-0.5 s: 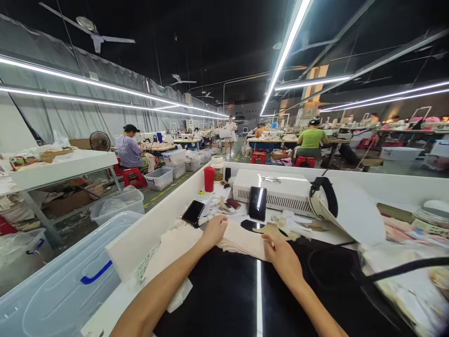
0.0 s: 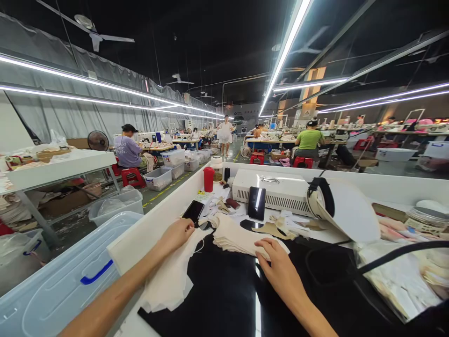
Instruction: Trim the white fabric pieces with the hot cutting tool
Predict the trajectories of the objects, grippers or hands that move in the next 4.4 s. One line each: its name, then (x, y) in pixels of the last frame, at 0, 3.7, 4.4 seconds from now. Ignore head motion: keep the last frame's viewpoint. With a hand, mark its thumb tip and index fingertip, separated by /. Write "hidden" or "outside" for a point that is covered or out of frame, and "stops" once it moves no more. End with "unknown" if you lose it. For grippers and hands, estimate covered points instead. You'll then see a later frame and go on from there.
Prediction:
white fabric piece: hidden (241, 333) (251, 318)
left hand: (193, 229)/(194, 232) (266, 314)/(257, 323) outside
right hand: (259, 251)/(252, 246) outside/(258, 298) (275, 301)/(254, 294)

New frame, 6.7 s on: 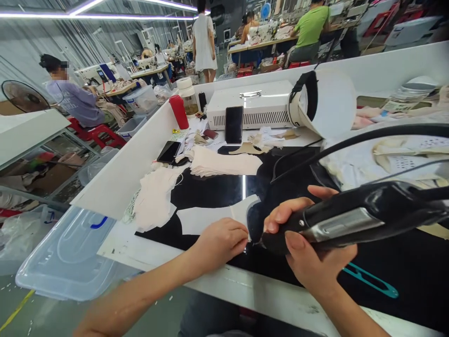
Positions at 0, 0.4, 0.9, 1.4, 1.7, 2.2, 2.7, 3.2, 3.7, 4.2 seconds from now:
black hot cutting tool: (354, 220) (318, 214) (309, 215) (307, 218) (306, 218) (303, 219) (301, 219) (296, 220) (294, 221) (291, 220)
left hand: (247, 238)/(247, 243) (250, 240)/(250, 245) (251, 242)/(252, 245) (253, 236)/(248, 238) (250, 232)/(249, 234) (247, 232)/(251, 235) (244, 233)/(251, 240) (243, 235)/(252, 238) stops

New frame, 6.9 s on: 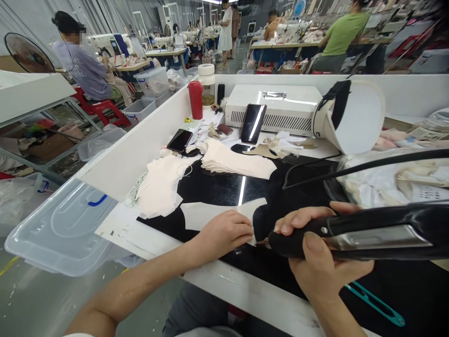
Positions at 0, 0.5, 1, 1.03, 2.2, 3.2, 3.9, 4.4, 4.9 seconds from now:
white fabric piece: (221, 213) (220, 229) (210, 230) (210, 229) (206, 228) stops
black hot cutting tool: (368, 233) (416, 208) (381, 199) (380, 198) (375, 196) (367, 195) (360, 194) (370, 201) (374, 205)
left hand: (254, 237)/(253, 239) (250, 264)/(247, 266) (258, 232)/(262, 234) (259, 232)/(263, 232) (257, 226)/(261, 224) (261, 229)/(263, 228) (255, 229)/(264, 224) (258, 230)/(265, 224) (247, 227)/(257, 230)
right hand: (297, 225)/(331, 207) (339, 199)/(372, 188) (312, 192)/(346, 183) (310, 192)/(345, 182) (308, 190)/(341, 191) (305, 189)/(335, 190) (302, 188)/(331, 186) (307, 192)/(341, 187) (306, 197)/(341, 188)

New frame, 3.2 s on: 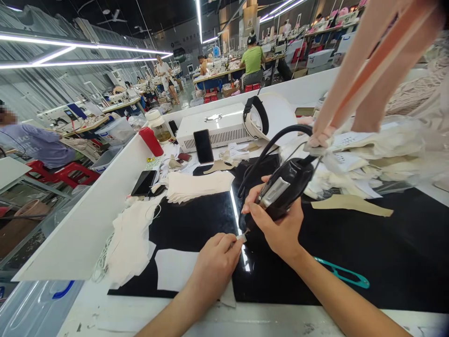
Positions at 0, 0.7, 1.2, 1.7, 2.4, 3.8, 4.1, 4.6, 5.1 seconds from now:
white fabric piece: (189, 269) (189, 268) (189, 268) (190, 265) (191, 264) (192, 263) (192, 263) (191, 263) (195, 257)
black hot cutting tool: (282, 189) (279, 189) (285, 193) (288, 196) (291, 192) (284, 199) (284, 199) (289, 198) (308, 224)
left hand: (239, 246)/(244, 243) (237, 247)/(244, 237) (239, 247)/(244, 237) (228, 248)/(239, 247) (226, 249)/(236, 247) (230, 251)/(237, 250) (229, 251)/(238, 249) (226, 252)/(237, 246) (215, 259)/(229, 249)
right hand: (244, 199)/(263, 192) (242, 199)/(261, 189) (246, 202)/(266, 189) (246, 206)/(266, 189) (249, 203)/(269, 187) (246, 212)/(260, 194) (245, 210)/(260, 193) (250, 208)/(266, 192) (255, 230)/(277, 210)

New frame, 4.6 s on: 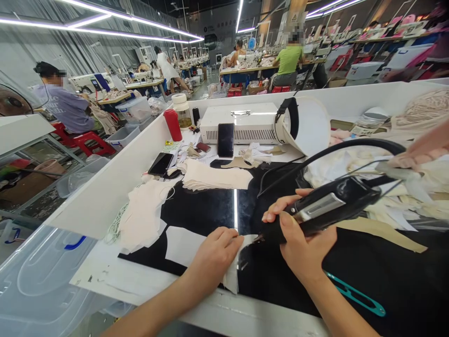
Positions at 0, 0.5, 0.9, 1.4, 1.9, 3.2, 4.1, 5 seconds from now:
white fabric piece: (196, 247) (200, 242) (201, 242) (205, 243) (208, 244) (207, 245) (216, 242) (221, 245)
black hot cutting tool: (325, 206) (346, 236) (350, 247) (354, 258) (340, 229) (289, 208) (307, 223) (337, 240)
left hand: (231, 245)/(244, 242) (219, 249)/(235, 243) (222, 251)/(236, 250) (253, 281)/(243, 250) (259, 297)/(248, 255) (266, 295)/(249, 256) (213, 247)/(224, 245) (221, 255)/(226, 251)
right hand: (276, 208)/(296, 196) (279, 230)/(308, 216) (279, 238)/(309, 223) (279, 244)/(309, 228) (279, 226)/(301, 210) (248, 210)/(266, 197) (268, 218)/(283, 205) (280, 239)/(296, 219)

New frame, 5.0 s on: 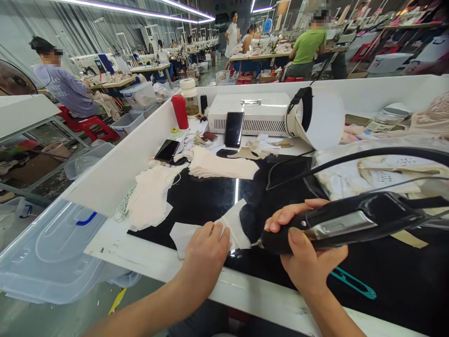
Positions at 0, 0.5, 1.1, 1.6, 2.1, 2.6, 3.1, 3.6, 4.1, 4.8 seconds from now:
white fabric piece: (223, 229) (212, 231) (211, 229) (209, 231) (210, 231) (210, 230) (219, 242) (224, 257) (224, 259) (227, 259)
black hot cutting tool: (344, 224) (344, 222) (344, 224) (340, 224) (325, 210) (318, 200) (324, 218) (329, 219) (314, 220) (307, 205)
left hand: (223, 238)/(228, 235) (245, 252)/(247, 254) (243, 250)/(244, 245) (238, 250)/(244, 245) (239, 252)/(248, 246) (240, 253)/(247, 247) (253, 270)/(250, 251) (235, 243)/(239, 243) (236, 247)/(241, 242) (236, 249)/(241, 242)
right hand: (286, 222)/(303, 205) (285, 224)/(303, 206) (285, 224)/(305, 206) (288, 224)/(308, 205) (279, 211)/(302, 195) (272, 200)/(294, 188) (276, 218)/(299, 201) (276, 219)/(298, 202) (277, 215)/(300, 199) (268, 201)/(293, 189)

